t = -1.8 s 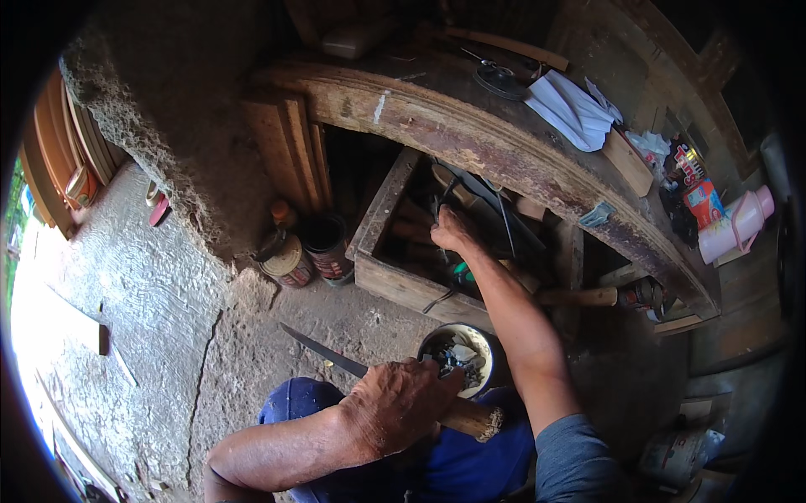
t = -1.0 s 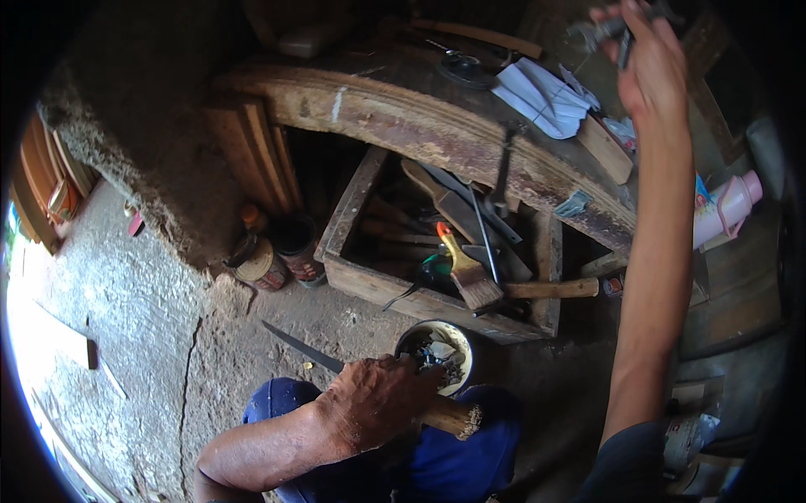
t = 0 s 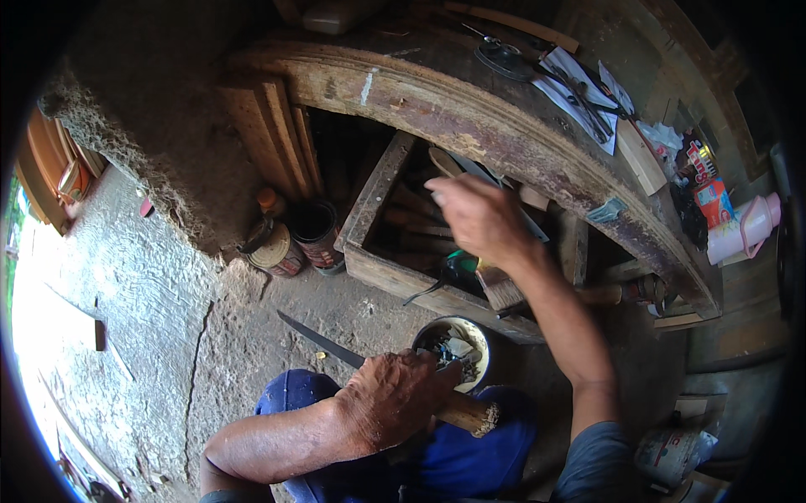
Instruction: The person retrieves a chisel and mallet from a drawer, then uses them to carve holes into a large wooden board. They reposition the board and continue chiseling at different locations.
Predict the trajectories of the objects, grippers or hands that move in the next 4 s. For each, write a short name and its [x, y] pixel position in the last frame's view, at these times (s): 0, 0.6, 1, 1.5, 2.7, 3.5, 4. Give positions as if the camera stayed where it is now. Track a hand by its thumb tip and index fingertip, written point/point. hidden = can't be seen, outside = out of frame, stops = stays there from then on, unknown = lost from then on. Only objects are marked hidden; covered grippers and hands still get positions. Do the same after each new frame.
long chisel with mushroomed wooden handle: [403, 384] [406, 377] [415, 380] [418, 384] [364, 352] [403, 296] [431, 247]
narrow chisel with flared wooden handle: hidden [454, 177] [542, 260] [559, 299] [374, 328] [423, 295] [453, 231]
wide chisel with short wooden handle: hidden hidden hidden hidden [429, 184] [556, 265] [572, 274]
left hand: [432, 399]/[449, 368] [438, 394]/[445, 364] [445, 398]/[456, 376] [442, 395]/[484, 354] [376, 365]/[387, 347] [416, 308]/[430, 291] [465, 266]/[476, 230]
right hand: [441, 195]/[433, 176] [447, 198]/[448, 172] [572, 300]/[588, 264] [559, 341]/[588, 310] [418, 204]/[427, 178] [605, 314]/[619, 284] [612, 326]/[625, 298]

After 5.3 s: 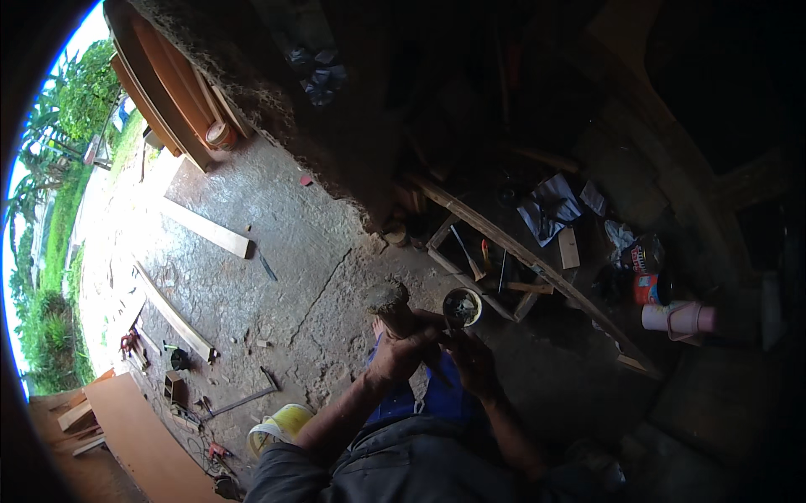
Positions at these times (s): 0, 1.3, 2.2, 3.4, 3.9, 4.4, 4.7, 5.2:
long chisel with mushroomed wooden handle: [405, 329] [172, 352] [176, 473] [199, 462] [190, 460] [196, 463] [193, 464] [194, 458]
narrow chisel with flared wooden handle: hidden hidden [195, 315] [175, 382] [178, 414] [180, 408] stops
wide chisel with short wooden handle: [456, 352] [209, 326] [199, 307] hidden hidden [177, 406] stops
left hand: [431, 331]/[443, 322] [171, 339]/[180, 336] [182, 497]/[171, 483] [192, 454]/[202, 460] [185, 453]/[189, 455] [196, 459]/[196, 461] [195, 463]/[195, 461] [191, 452]/[192, 454]
right hand: [451, 351]/[447, 331] [231, 327]/[201, 321] [195, 321]/[199, 318] [180, 387]/[184, 384] [181, 416]/[183, 414] [189, 414]/[186, 411] [201, 417]/[194, 409] [182, 419]/[182, 415]

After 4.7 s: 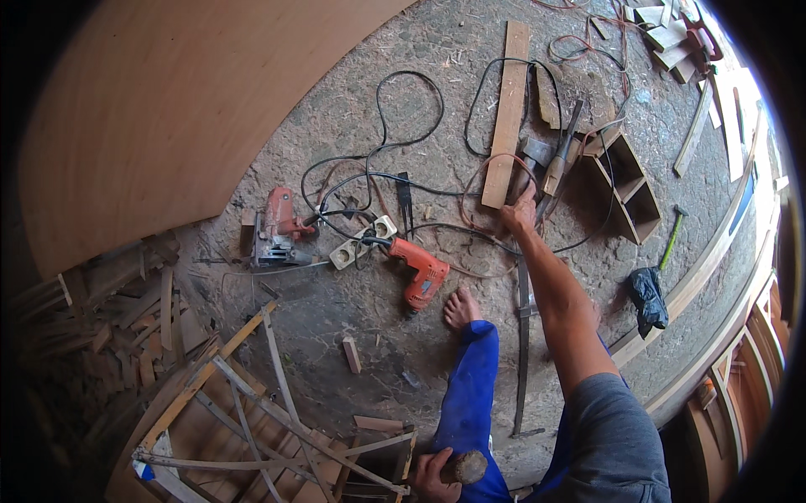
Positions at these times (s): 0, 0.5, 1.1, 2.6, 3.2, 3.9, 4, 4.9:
long chisel with mushroomed wooden handle: [447, 472] [461, 450] [351, 404] hidden hidden hidden hidden hidden
hatchet with wooden handle, used as a mallet: [526, 170] [534, 240] hidden hidden hidden hidden hidden hidden
left hand: [449, 464]/[449, 447] [481, 446]/[470, 431] [372, 411]/[355, 397] unknown
right hand: [504, 206]/[528, 185] [552, 237]/[554, 227] [692, 501]/[733, 433] unknown

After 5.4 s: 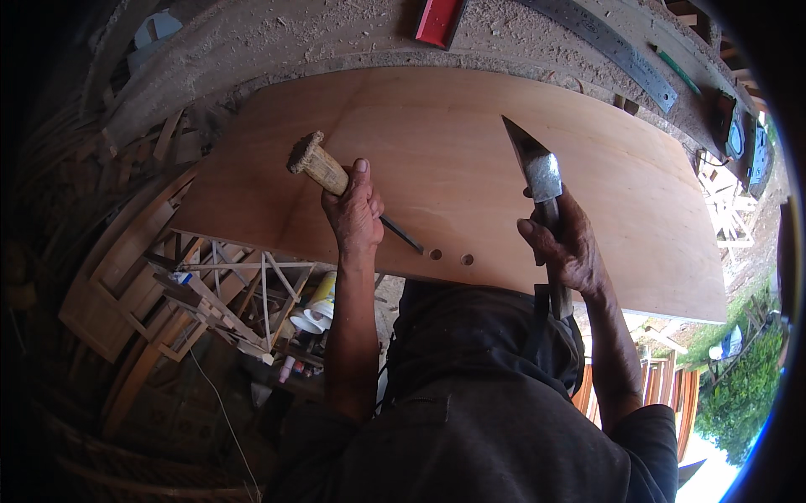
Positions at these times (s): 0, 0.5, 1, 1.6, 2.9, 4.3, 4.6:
long chisel with mushroomed wooden handle: [353, 196] [353, 202] [375, 195] [394, 184] [392, 206] [405, 182] [425, 179]
hatchet with wooden handle, used as a mallet: [547, 207] [542, 209] [522, 201] [397, 147] [475, 127] [540, 180] [539, 178]
left hand: [363, 159]/[356, 185] [359, 161]/[355, 184] [390, 159]/[380, 184] [414, 164]/[402, 160] [417, 177]/[404, 183] [439, 163]/[421, 171] [460, 166]/[446, 185]
right hand: [520, 225]/[529, 194] [517, 225]/[524, 195] [506, 223]/[510, 182] [425, 146]/[408, 121] [478, 160]/[475, 123] [524, 203]/[535, 180] [522, 201]/[534, 178]

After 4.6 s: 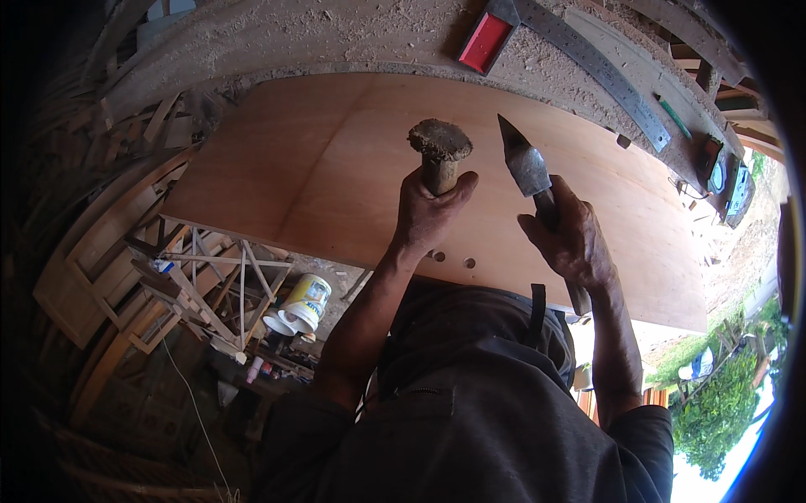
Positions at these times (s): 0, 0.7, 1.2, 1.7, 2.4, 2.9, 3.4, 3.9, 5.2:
long chisel with mushroomed wooden handle: [437, 189] [425, 194] [414, 197] [417, 192] [421, 196] [401, 164] [417, 170] [422, 169] [445, 180]
hatchet with wooden handle, used as a mallet: [543, 199] [672, 127] [561, 176] [540, 193] [643, 140] [550, 172] [536, 200] [537, 193] [692, 134]
left hand: [470, 181]/[456, 197] [458, 185]/[444, 193] [441, 178]/[427, 186] [449, 177]/[434, 188] [452, 183]/[438, 192] [425, 162]/[417, 145] [447, 151]/[430, 167] [452, 151]/[435, 156] [472, 171]/[460, 177]
right hand: [526, 218]/[538, 198] [639, 57]/[649, 40] [532, 198]/[541, 155] [517, 216]/[530, 189] [566, 159]/[580, 115] [533, 195]/[535, 158] [526, 223]/[532, 196] [523, 217]/[534, 198] [690, 48]/[682, 33]

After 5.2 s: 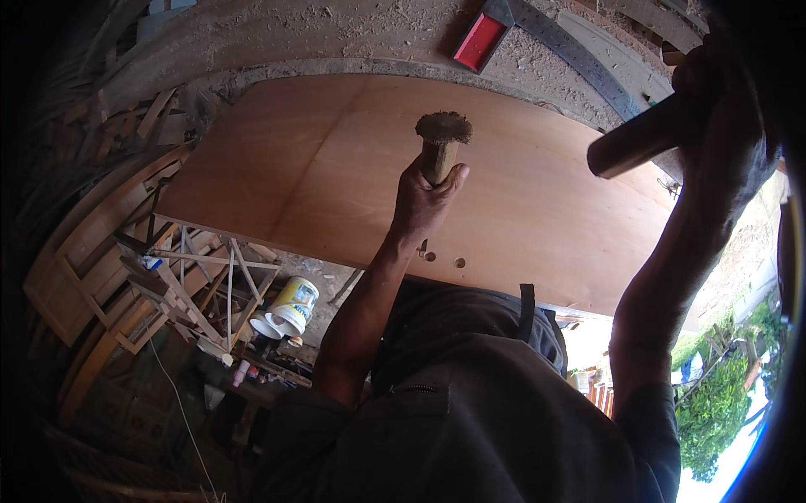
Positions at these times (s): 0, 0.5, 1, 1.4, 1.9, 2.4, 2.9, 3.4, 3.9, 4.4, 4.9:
long chisel with mushroomed wooden handle: [435, 180] [389, 187] [416, 176] [435, 177] [413, 178] [381, 180] [373, 185] [396, 182] [390, 195] [398, 196] [357, 155]
hatchet with wooden handle, used as a mallet: [674, 123] [566, 143] [545, 160] [551, 154] [511, 167] [514, 186] [522, 179] [498, 163] [635, 77] [534, 10] [518, 165]
left hand: [461, 171]/[449, 176] [420, 161]/[406, 175] [446, 158]/[428, 176] [464, 166]/[451, 170] [440, 169]/[432, 181] [403, 153]/[392, 163] [390, 156]/[379, 172] [419, 164]/[405, 175] [414, 165]/[401, 178] [422, 173]/[407, 191] [364, 132]/[363, 139]
right hand: [670, 41]/[663, 29] [541, 165]/[545, 130] [527, 186]/[535, 160] [536, 175]/[544, 145] [517, 191]/[516, 165] [512, 211]/[516, 180] [516, 201]/[519, 171] [504, 192]/[501, 158] [560, 57]/[562, 21] [497, 70]/[501, 20] [513, 188]/[518, 161]

